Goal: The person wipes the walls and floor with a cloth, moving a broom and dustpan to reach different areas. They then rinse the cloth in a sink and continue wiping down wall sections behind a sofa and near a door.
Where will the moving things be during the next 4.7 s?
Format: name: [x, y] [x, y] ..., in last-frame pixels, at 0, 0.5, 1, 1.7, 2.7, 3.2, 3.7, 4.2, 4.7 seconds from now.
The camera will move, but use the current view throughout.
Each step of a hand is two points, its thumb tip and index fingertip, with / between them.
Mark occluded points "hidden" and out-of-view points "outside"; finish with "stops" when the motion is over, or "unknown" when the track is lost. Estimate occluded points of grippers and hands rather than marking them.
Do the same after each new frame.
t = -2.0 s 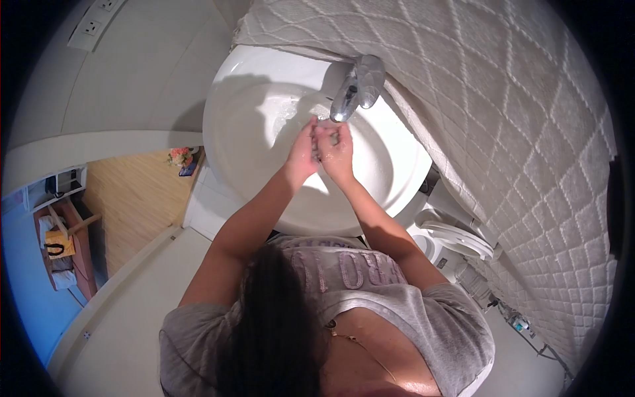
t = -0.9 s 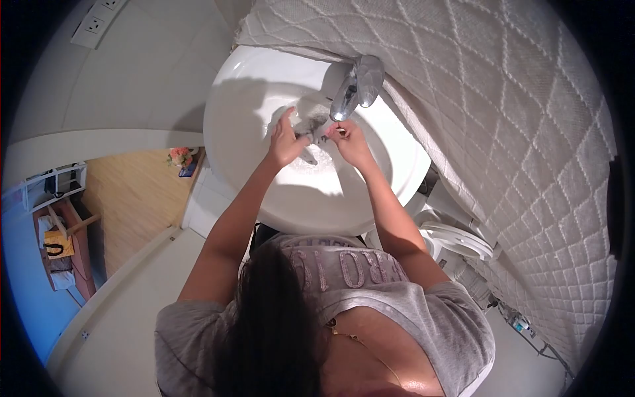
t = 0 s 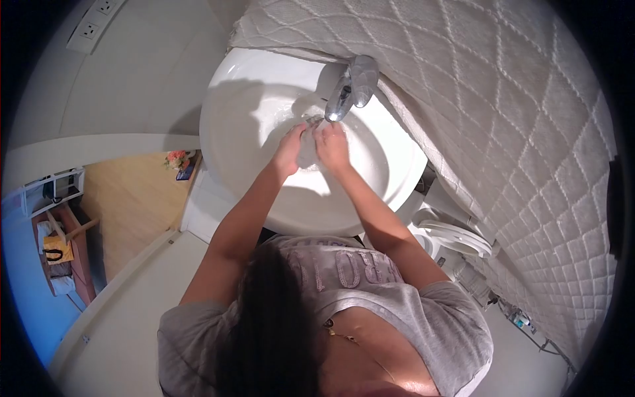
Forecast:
grey cloth: [309, 146] [307, 134] [303, 134] [315, 142] [316, 155] [318, 136] [293, 140] [298, 141] [310, 147]
left hand: [299, 125]/[307, 123] [299, 131]/[295, 127] [293, 126]/[305, 123] [301, 128]/[314, 126] [346, 181]/[346, 182] [300, 122]/[297, 123] [254, 104]/[272, 106] [274, 120]/[288, 119] [295, 124]/[310, 131]
right hand: [313, 130]/[319, 128] [309, 145]/[319, 139] [288, 135]/[290, 130] [319, 123]/[316, 120] [311, 146]/[303, 148] [333, 129]/[334, 129] [336, 146]/[336, 136] [307, 138]/[304, 136] [308, 140]/[311, 129]

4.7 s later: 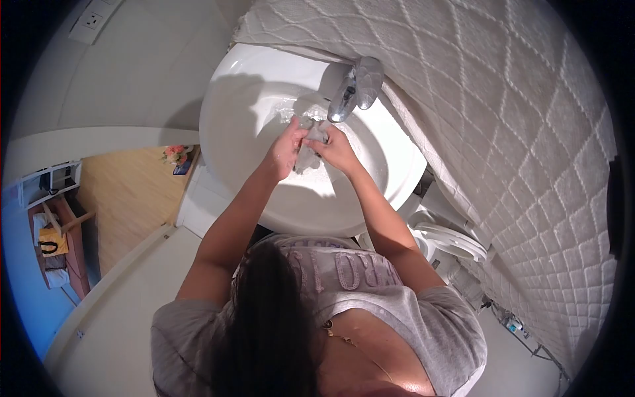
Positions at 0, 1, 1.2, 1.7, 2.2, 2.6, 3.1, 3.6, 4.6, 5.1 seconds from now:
grey cloth: [311, 147] [315, 137] [326, 138] [317, 135] [318, 136] [323, 151] [315, 159] [328, 133] [319, 141] [328, 129]
left hand: [297, 123]/[312, 130] [306, 113]/[309, 113] [313, 105]/[317, 113] [296, 106]/[301, 120] [319, 120]/[320, 117] [349, 176]/[349, 179] [334, 192]/[336, 193] [319, 120]/[320, 110] [312, 131]/[318, 130] [328, 106]/[341, 109]
right hand: [309, 140]/[312, 128] [320, 136]/[325, 126] [341, 123]/[337, 122] [326, 125]/[319, 120] [330, 131]/[327, 128] [320, 130]/[316, 134] [311, 155]/[311, 155] [332, 134]/[334, 127] [338, 117]/[325, 122] [372, 106]/[353, 97]

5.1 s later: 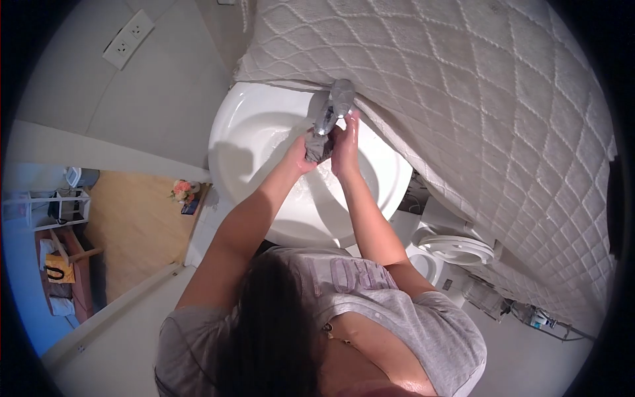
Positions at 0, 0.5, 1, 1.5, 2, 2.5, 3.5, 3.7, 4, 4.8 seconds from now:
grey cloth: [317, 146] [317, 163] [314, 172] [310, 181] hidden hidden [365, 186] [342, 202] [232, 272] [93, 251]
left hand: [314, 127]/[326, 128] [309, 149]/[316, 149] [355, 188]/[342, 189] [348, 205]/[339, 206] [334, 219]/[332, 217] [333, 214]/[335, 210] [299, 205]/[296, 199] [277, 227]/[286, 210] [215, 267]/[231, 253] [94, 259]/[90, 248]
right hand: [348, 116]/[333, 114] [308, 159]/[317, 145] [311, 154]/[304, 159] [308, 181]/[306, 185] [310, 191]/[306, 190] [309, 192]/[308, 190] [378, 180]/[378, 164] [336, 202]/[342, 193] [228, 276]/[231, 263] [92, 243]/[94, 237]

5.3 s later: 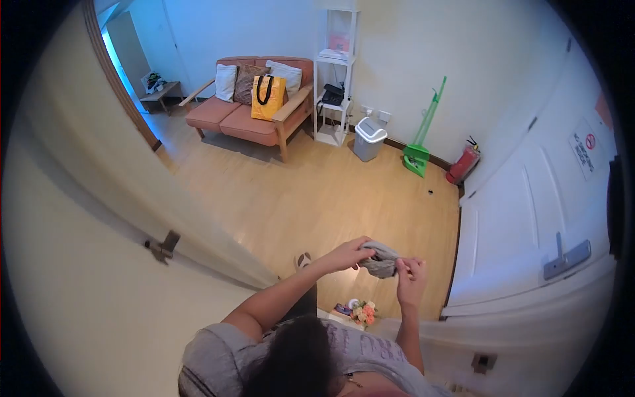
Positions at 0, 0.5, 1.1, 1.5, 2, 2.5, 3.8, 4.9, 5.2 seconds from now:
grey cloth: [380, 259] [341, 145] [292, 89] [284, 63] [251, 62] [283, 31] [297, 40] [278, 17] [275, 25]
left hand: [372, 253]/[374, 248] [339, 146]/[339, 149] [291, 88]/[288, 94] [279, 67]/[283, 72] [263, 47]/[262, 49] [264, 40]/[265, 38] [244, 85]/[243, 88] [238, 81]/[237, 82] [243, 79]/[241, 80]
right hand: [400, 262]/[400, 262] [361, 134]/[359, 137] [304, 83]/[303, 85] [287, 54]/[287, 54] [266, 60]/[260, 64] [289, 23]/[287, 24] [297, 41]/[293, 39] [277, 20]/[275, 16] [275, 26]/[272, 24]

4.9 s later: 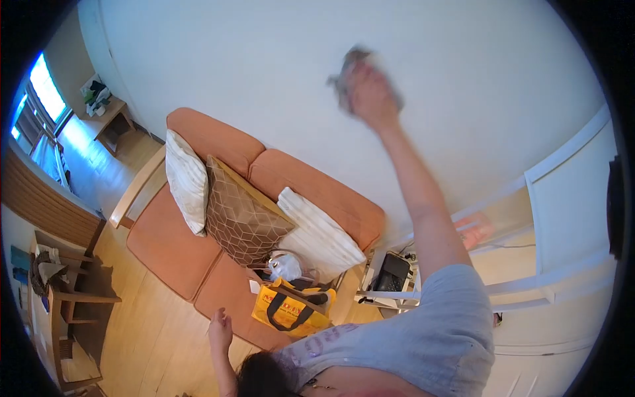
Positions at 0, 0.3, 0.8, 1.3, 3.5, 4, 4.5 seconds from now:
grey cloth: [361, 83] [339, 103] [304, 110] [333, 147] hidden [384, 2] [548, 118]
left hand: [229, 318]/[225, 311] [240, 318]/[235, 311] [235, 335]/[230, 329] [230, 362]/[223, 355] unknown
right hand: [357, 92]/[352, 71] [336, 105]/[326, 93] [302, 119]/[293, 103] [333, 149]/[319, 138] unknown

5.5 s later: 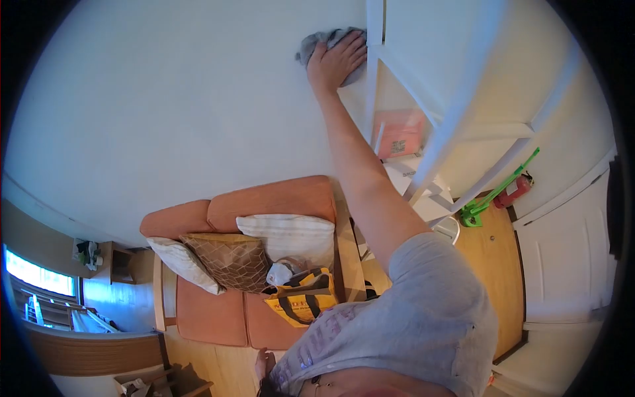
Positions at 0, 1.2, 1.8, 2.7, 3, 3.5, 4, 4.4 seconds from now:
grey cloth: [332, 54] [291, 116] outside [188, 344] [111, 263] [69, 132] [56, 163] [83, 124]
left hand: [271, 353]/[265, 348] [308, 391]/[302, 388] outside/[248, 392] [183, 335]/[191, 329] [107, 271]/[116, 257] [76, 127]/[72, 117] [55, 162]/[52, 162] [88, 126]/[86, 117]
right hand: [320, 43]/[358, 37] [288, 121]/[283, 123] outside [179, 345]/[182, 339] [128, 151]/[125, 124] [130, 115]/[129, 84] [128, 115]/[123, 97] unknown

